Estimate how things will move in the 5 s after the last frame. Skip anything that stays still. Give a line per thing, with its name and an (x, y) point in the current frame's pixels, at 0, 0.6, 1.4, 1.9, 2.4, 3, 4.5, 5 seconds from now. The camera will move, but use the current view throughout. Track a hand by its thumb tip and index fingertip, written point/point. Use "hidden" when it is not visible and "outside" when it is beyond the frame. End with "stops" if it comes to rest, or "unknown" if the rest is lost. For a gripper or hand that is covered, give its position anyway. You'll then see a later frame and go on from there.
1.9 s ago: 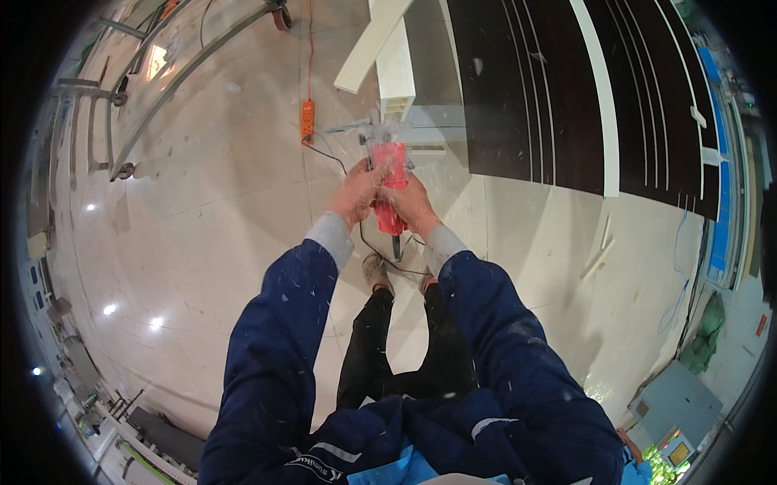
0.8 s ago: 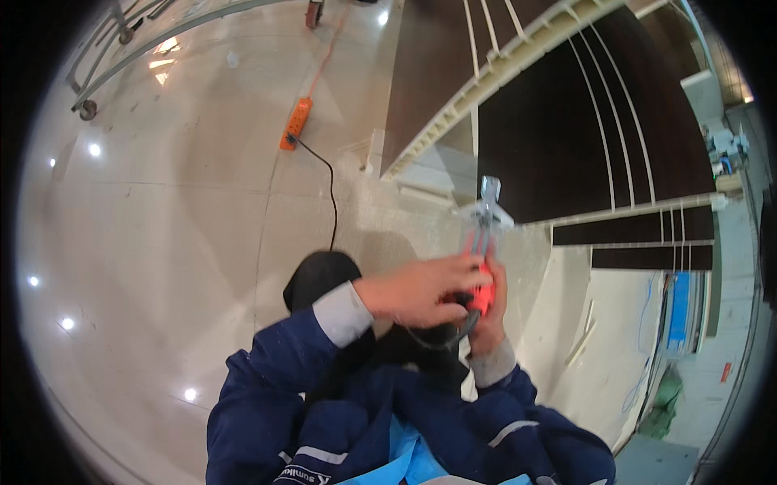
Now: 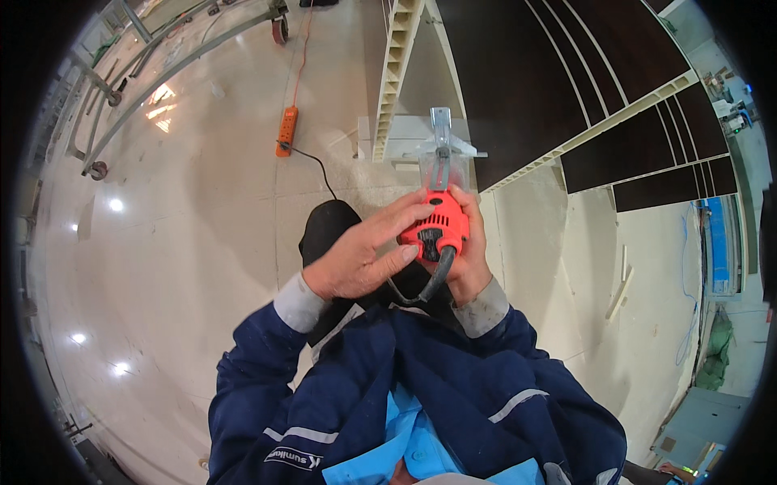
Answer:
red corded trim router: (441, 209) (454, 243) (526, 301) (507, 286) (490, 293) (481, 297) hidden (475, 293)
left hand: (415, 255)/(431, 206) (424, 299)/(433, 235) (431, 56)/(405, 22) (371, 193)/(354, 181) (362, 233)/(336, 204) (393, 61)/(366, 37) (385, 33)/(379, 35) (390, 66)/(384, 55)
right hand: (459, 186)/(432, 189) (478, 223)/(448, 224) (543, 290)/(527, 292) (507, 285)/(496, 281) (498, 281)/(485, 285) (495, 287)/(484, 288) (465, 233)/(453, 246) (497, 283)/(478, 287)

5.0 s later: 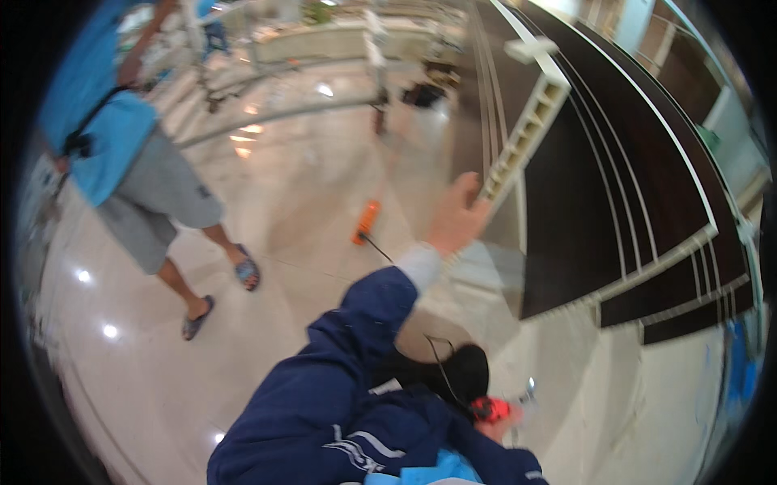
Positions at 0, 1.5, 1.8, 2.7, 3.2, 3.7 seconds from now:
left hand: (482, 205)/(478, 191) (388, 339)/(368, 317) (389, 337)/(368, 317) (392, 365)/(383, 343) (393, 364)/(383, 343) (392, 347)/(384, 334)
right hand: (518, 403)/(501, 404) (508, 391)/(497, 394) (511, 392)/(499, 397) (516, 401)/(501, 402) (517, 399)/(501, 403) (508, 402)/(500, 401)

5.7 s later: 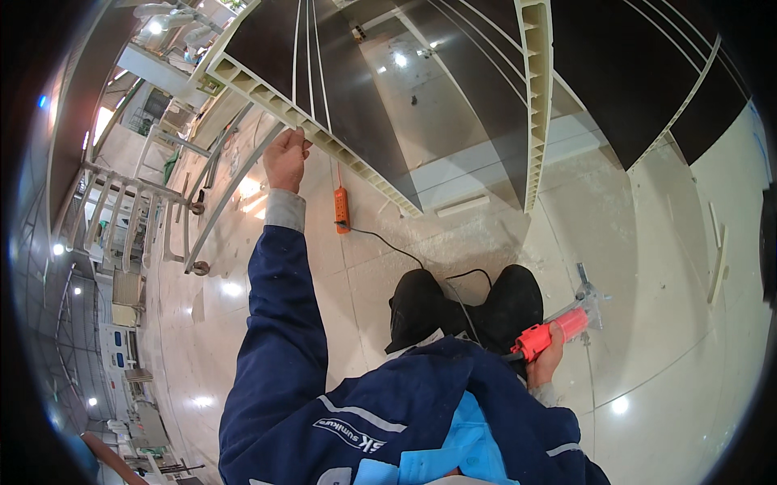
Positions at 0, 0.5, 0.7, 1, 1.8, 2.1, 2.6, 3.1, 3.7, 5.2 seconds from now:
red corded trim router: (554, 331) (553, 328) (554, 328) (554, 328) (553, 329) (554, 329) (555, 328) (554, 326) (585, 313) (668, 264)
left hand: (300, 128)/(307, 132) (299, 126)/(301, 126) (298, 132)/(299, 127) (297, 140)/(298, 127) (301, 127)/(302, 132) (301, 128)/(300, 133) (306, 128)/(300, 133) (302, 138)/(281, 118) (524, 373)/(555, 315) (629, 278)/(657, 251)
right hand: (555, 325)/(548, 325) (555, 322)/(546, 322) (556, 321)/(547, 321) (557, 322)/(549, 322) (557, 322)/(548, 322) (557, 321)/(548, 321) (559, 319)/(550, 320) (558, 321)/(548, 321) (581, 313)/(574, 301) (685, 259)/(665, 255)

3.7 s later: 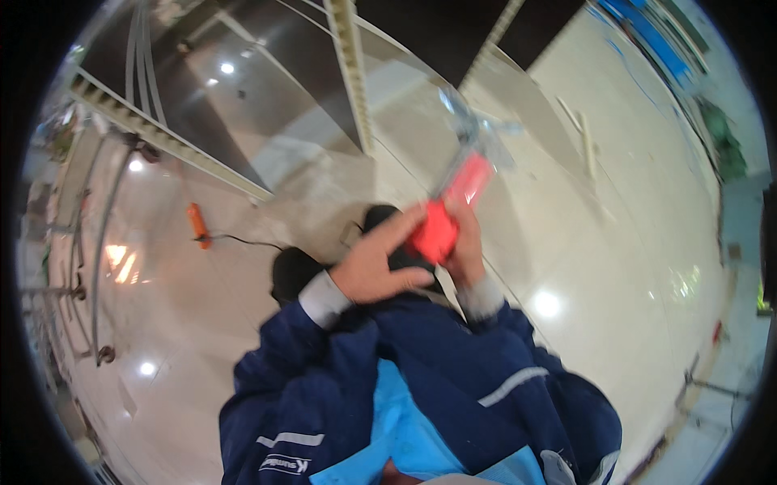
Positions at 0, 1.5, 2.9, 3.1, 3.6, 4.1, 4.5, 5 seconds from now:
red corded trim router: (454, 200) (517, 127) (459, 167) (427, 154) (396, 128) (388, 107) (393, 97) (409, 61)
left hand: (424, 279)/(423, 210) (480, 146)/(499, 117) (462, 159)/(454, 148) (432, 141)/(426, 131) (389, 105)/(388, 108) (367, 83)/(382, 91) (371, 66)/(388, 78) (382, 23)/(393, 41)
right hand: (451, 204)/(440, 199) (534, 121)/(512, 125) (459, 191)/(449, 173) (429, 180)/(426, 156) (397, 146)/(389, 132) (385, 113)/(380, 120) (388, 98)/(385, 109) (403, 56)/(398, 77)

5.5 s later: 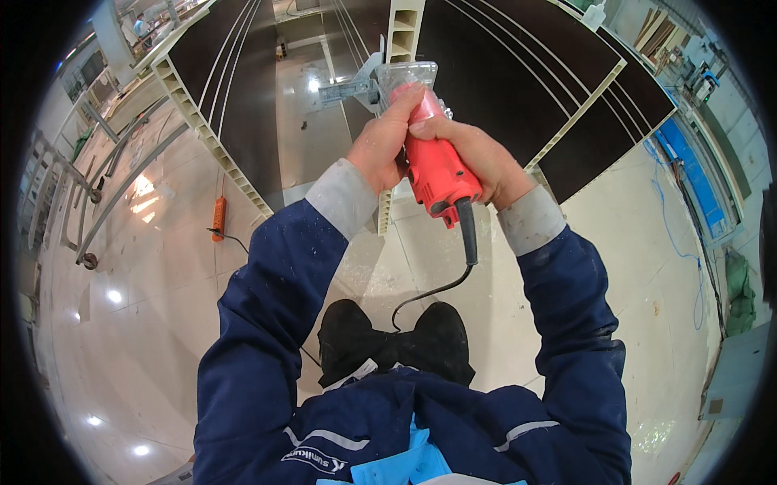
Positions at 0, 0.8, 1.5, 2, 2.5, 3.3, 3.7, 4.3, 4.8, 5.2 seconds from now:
red corded trim router: (429, 143) (428, 144) (462, 285) (426, 265) (406, 220) (401, 198) (402, 192) (409, 140) (402, 128) (393, 139)
left hand: (414, 85)/(425, 104) (411, 85)/(426, 106) (458, 267)/(460, 271) (430, 268)/(436, 254) (408, 211)/(418, 213) (399, 186)/(415, 192) (397, 176)/(413, 181) (400, 108)/(425, 117) (387, 93)/(418, 104) (376, 108)/(409, 117)
right hand: (417, 126)/(411, 146) (415, 126)/(409, 149) (481, 307)/(445, 283) (417, 299)/(444, 237) (398, 248)/(425, 203) (392, 224)/(406, 203) (390, 213)/(406, 194) (390, 155)/(408, 154) (376, 143)/(401, 140) (366, 160)/(391, 150)

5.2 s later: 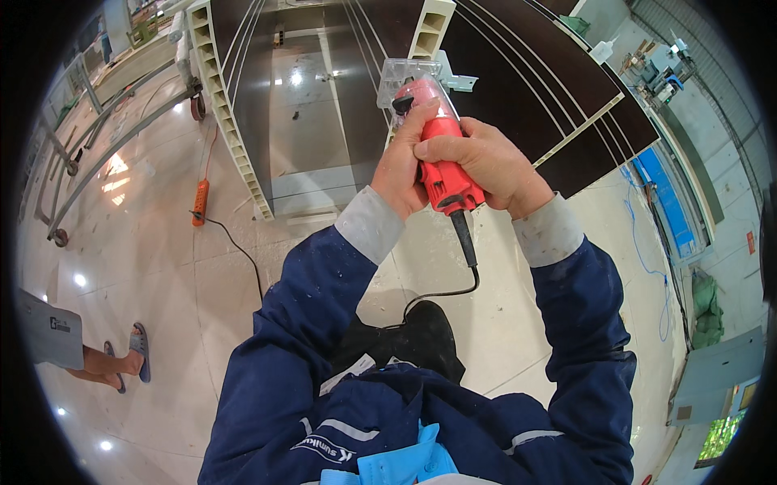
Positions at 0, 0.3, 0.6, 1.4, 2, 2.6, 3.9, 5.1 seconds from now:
red corded trim router: (437, 133) (424, 159) (417, 173) (422, 213) (477, 288) stops
left hand: (425, 103)/(448, 117) (414, 133)/(434, 143) (408, 151)/(428, 158) (421, 200)/(438, 204) (472, 335)/(468, 284) (467, 334)/(473, 288) (460, 332)/(465, 296) (459, 336)/(456, 280)
right hand: (421, 148)/(432, 144) (408, 173)/(421, 162) (402, 189)/(413, 175) (417, 237)/(422, 210) (496, 277)/(473, 271) (485, 270)/(469, 268) (483, 280)/(468, 281) (485, 284)/(473, 273)

